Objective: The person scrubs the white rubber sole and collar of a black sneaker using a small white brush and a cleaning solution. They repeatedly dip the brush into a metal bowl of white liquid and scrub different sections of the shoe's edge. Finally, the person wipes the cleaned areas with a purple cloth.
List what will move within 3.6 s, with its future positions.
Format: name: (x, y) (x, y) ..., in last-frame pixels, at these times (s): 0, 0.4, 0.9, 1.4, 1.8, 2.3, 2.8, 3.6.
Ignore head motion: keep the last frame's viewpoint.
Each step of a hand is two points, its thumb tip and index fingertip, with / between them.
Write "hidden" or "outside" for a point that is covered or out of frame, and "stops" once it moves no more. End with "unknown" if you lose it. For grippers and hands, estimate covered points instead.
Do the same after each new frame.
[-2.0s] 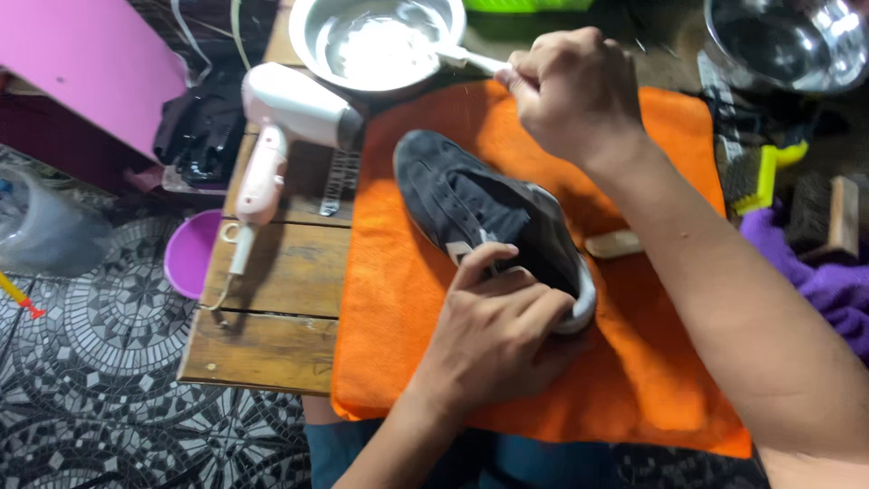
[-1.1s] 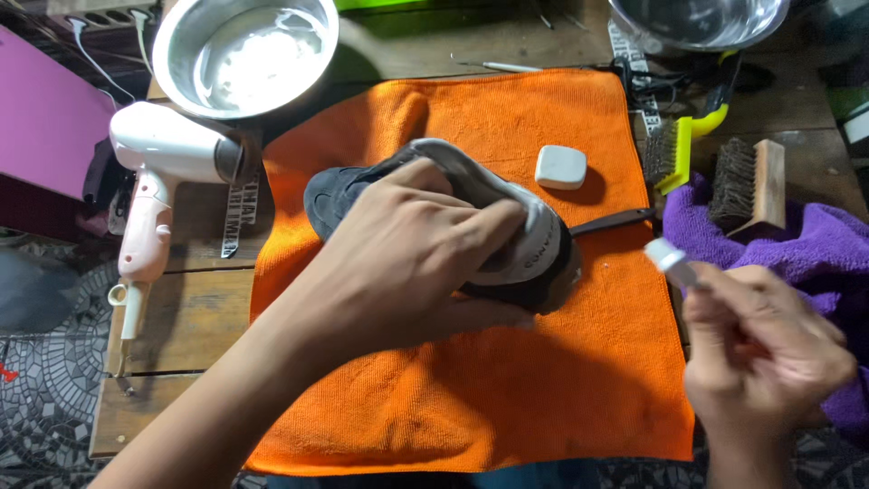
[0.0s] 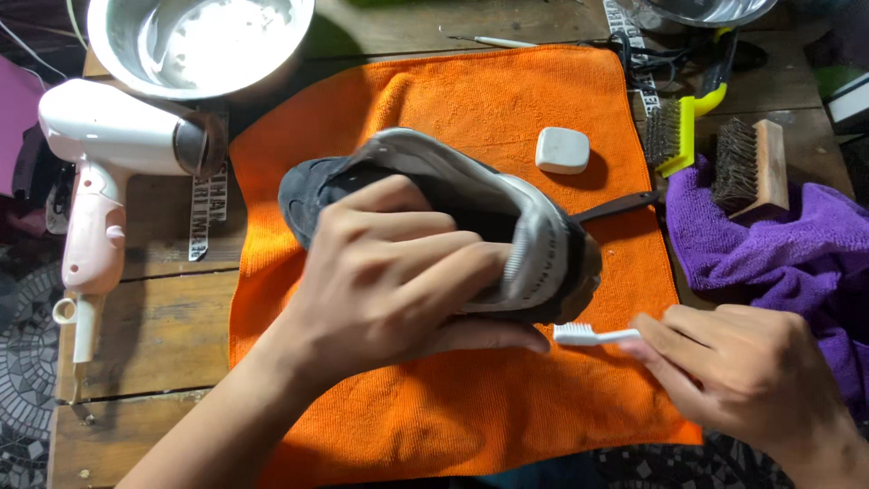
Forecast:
black sneaker: (448, 217) (434, 240) (444, 238) stops
white toothbrush: (611, 336) (651, 367) (589, 359) (585, 344) (590, 342) (576, 346) (598, 335) (577, 342)
left hand: (552, 335)/(487, 273) (569, 363)/(507, 317) (568, 324)/(546, 300) (563, 337)/(556, 293) (564, 335)/(559, 292) (544, 295)/(557, 289) (572, 326)/(555, 288) (567, 308)/(554, 292)
right hand: (623, 340)/(638, 335) (673, 375)/(658, 367) (602, 364)/(608, 338) (591, 347)/(619, 314) (593, 348)/(623, 311) (580, 353)/(591, 320) (604, 337)/(625, 308) (584, 346)/(591, 311)

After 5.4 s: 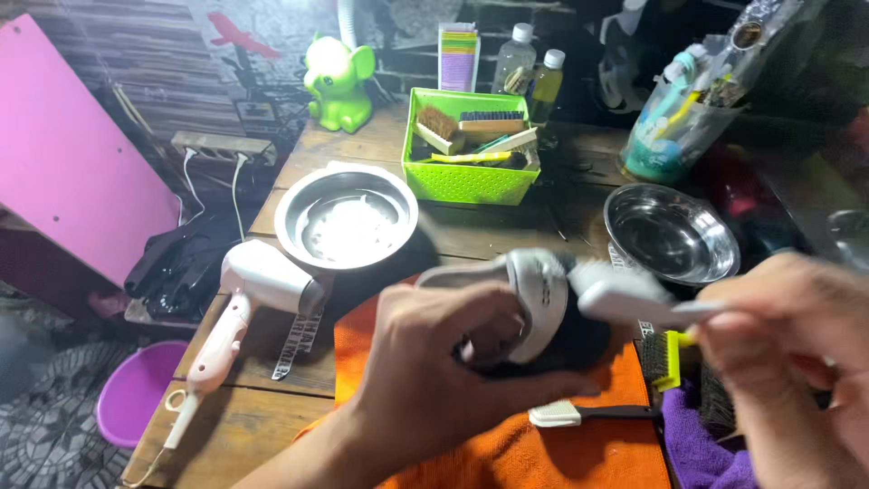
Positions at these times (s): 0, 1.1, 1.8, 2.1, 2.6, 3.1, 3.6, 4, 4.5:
black sneaker: (523, 315) (518, 485) outside outside outside outside outside outside outside
white toothbrush: (668, 312) outside (628, 465) outside (592, 486) outside outside outside (575, 486)
left hand: (602, 382)/(482, 358) outside outside outside outside outside outside outside outside
right hand: (718, 322)/(679, 338) outside/(626, 476) (626, 463)/(636, 457) outside outside outside outside outside outside/(584, 473)

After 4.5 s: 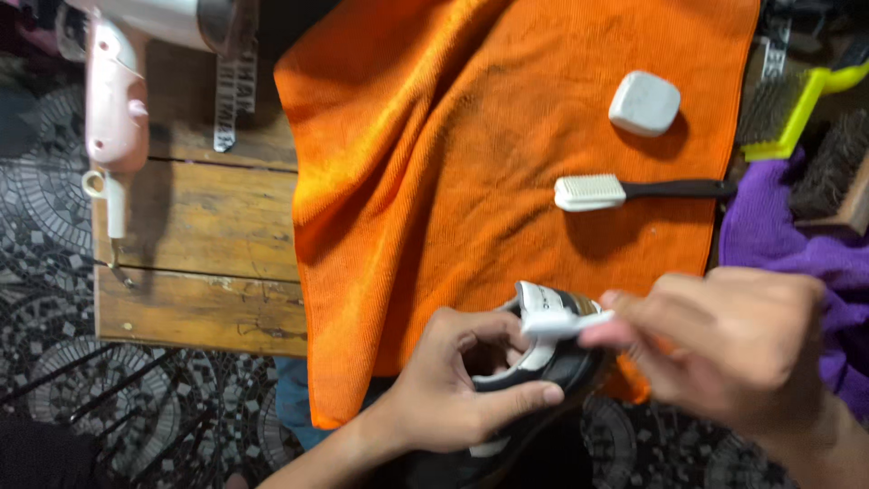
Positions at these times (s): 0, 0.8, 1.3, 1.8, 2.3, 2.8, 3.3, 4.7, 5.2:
black sneaker: (516, 394) (522, 384) (522, 378) (543, 368) (522, 379) (519, 423) (394, 436) (582, 157) (535, 188)
white toothbrush: (587, 322) (587, 307) (576, 321) (607, 272) (596, 309) (540, 319) (710, 190) (648, 336) (570, 359)
left hand: (560, 390)/(517, 377) (563, 390)/(519, 376) (560, 386)/(511, 375) (565, 402)/(552, 365) (493, 415)/(507, 398) (501, 468)/(496, 465) (441, 387)/(413, 389) (605, 310)/(588, 275) (557, 338)/(506, 314)
right hand: (589, 329)/(602, 309) (583, 315)/(603, 301) (584, 326)/(573, 315) (612, 276)/(620, 283) (609, 310)/(602, 306) (546, 318)/(548, 306) (688, 288)/(680, 244) (644, 339)/(674, 319) (561, 373)/(576, 333)

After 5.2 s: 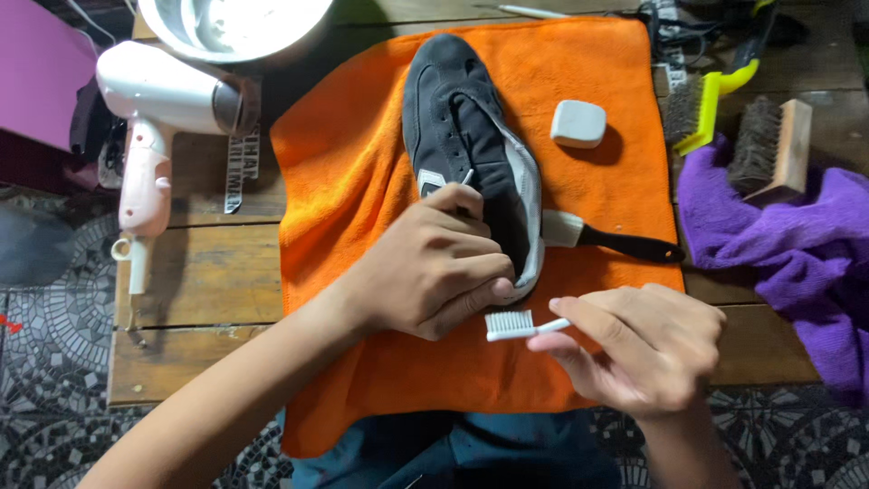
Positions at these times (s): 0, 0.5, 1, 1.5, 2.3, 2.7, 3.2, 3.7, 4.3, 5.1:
white toothbrush: (546, 327) (551, 310) (535, 314) (556, 302) (535, 314) (564, 293) (556, 301) (557, 278) (533, 299) (544, 287)
left hand: (515, 286)/(477, 290) (507, 273)/(468, 292) (505, 271)/(468, 291) (504, 275)/(471, 291) (508, 275)/(467, 291) (505, 278)/(473, 294) (516, 282)/(497, 287) (503, 273)/(500, 286) (505, 265)/(507, 273) (499, 268)/(488, 280)
right hand: (538, 338)/(549, 306) (539, 315)/(561, 296) (514, 323)/(546, 295) (552, 298)/(559, 293) (524, 319)/(547, 298) (579, 297)/(556, 302) (556, 307)/(560, 297) (550, 286)/(559, 277) (529, 296)/(539, 291) (540, 290)/(549, 291)

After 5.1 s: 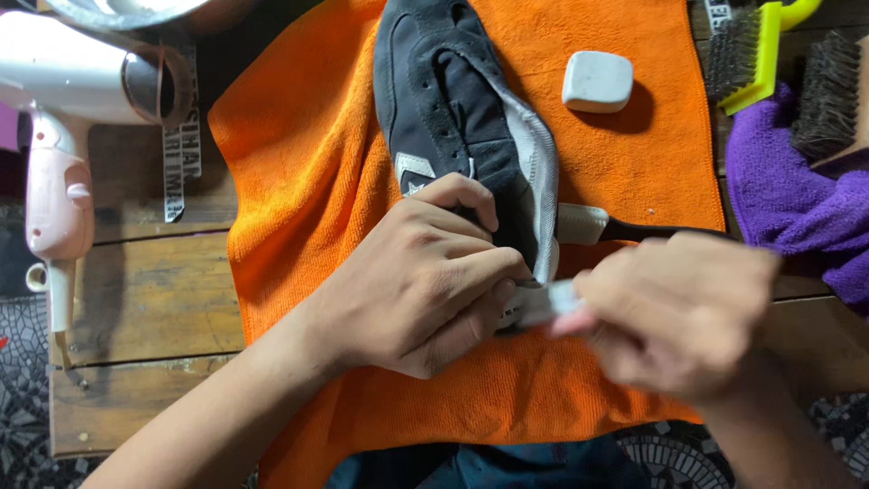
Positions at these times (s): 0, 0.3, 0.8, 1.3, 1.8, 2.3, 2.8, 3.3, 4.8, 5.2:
black sneaker: (468, 156) (470, 158) (478, 163) (479, 161) (479, 158) (495, 161) (494, 167) (491, 167) (491, 156) (492, 157)
white toothbrush: (563, 302) (551, 325) (576, 285) (572, 291) (574, 271) (580, 306) (565, 316) (574, 287) (567, 302) (560, 305)
left hand: (505, 287)/(490, 300) (505, 289)/(504, 298) (511, 287)/(508, 299) (511, 289)/(520, 290) (509, 295)/(492, 307) (498, 298)/(518, 299) (487, 301)/(525, 294) (492, 299)/(522, 296) (487, 294)/(526, 288) (484, 297)/(524, 291)
right hand: (560, 308)/(570, 304) (543, 334)/(566, 314) (571, 291)/(566, 290) (560, 300)/(566, 294) (583, 271)/(556, 290) (553, 327)/(581, 294) (547, 333)/(568, 314) (556, 296)/(580, 281) (569, 313)/(582, 291) (560, 313)/(591, 299)

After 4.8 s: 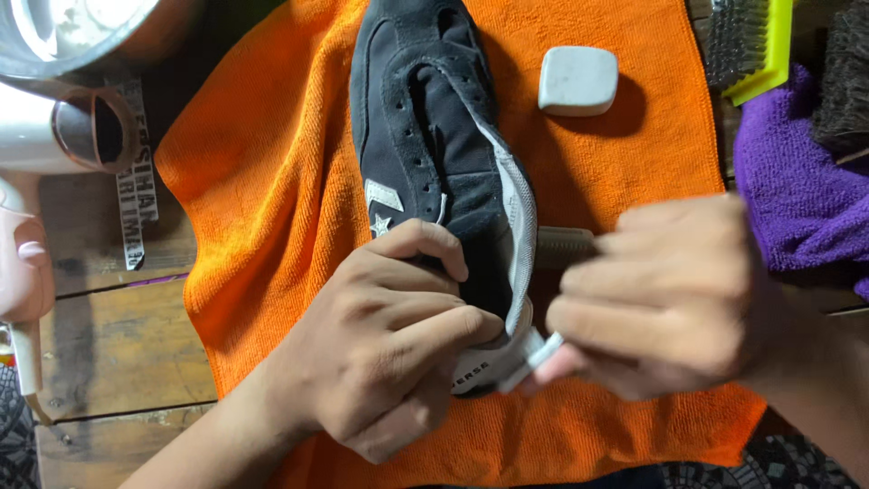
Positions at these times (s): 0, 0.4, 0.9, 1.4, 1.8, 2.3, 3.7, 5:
white toothbrush: (546, 349) (537, 353) (553, 325) (557, 306) (555, 295) (555, 297) (549, 326) (741, 160)
left hand: (444, 358)/(496, 337) (443, 358)/(494, 340) (445, 354)/(491, 345) (448, 365)/(490, 352) (451, 375)/(494, 352) (440, 375)/(510, 314) (445, 371)/(517, 308) (475, 430)/(475, 362)
right hand: (544, 371)/(566, 329) (533, 372)/(576, 339) (540, 359)/(572, 318) (529, 348)/(599, 291) (535, 327)/(592, 295) (545, 326)/(597, 306) (515, 355)/(594, 330) (753, 183)/(725, 187)

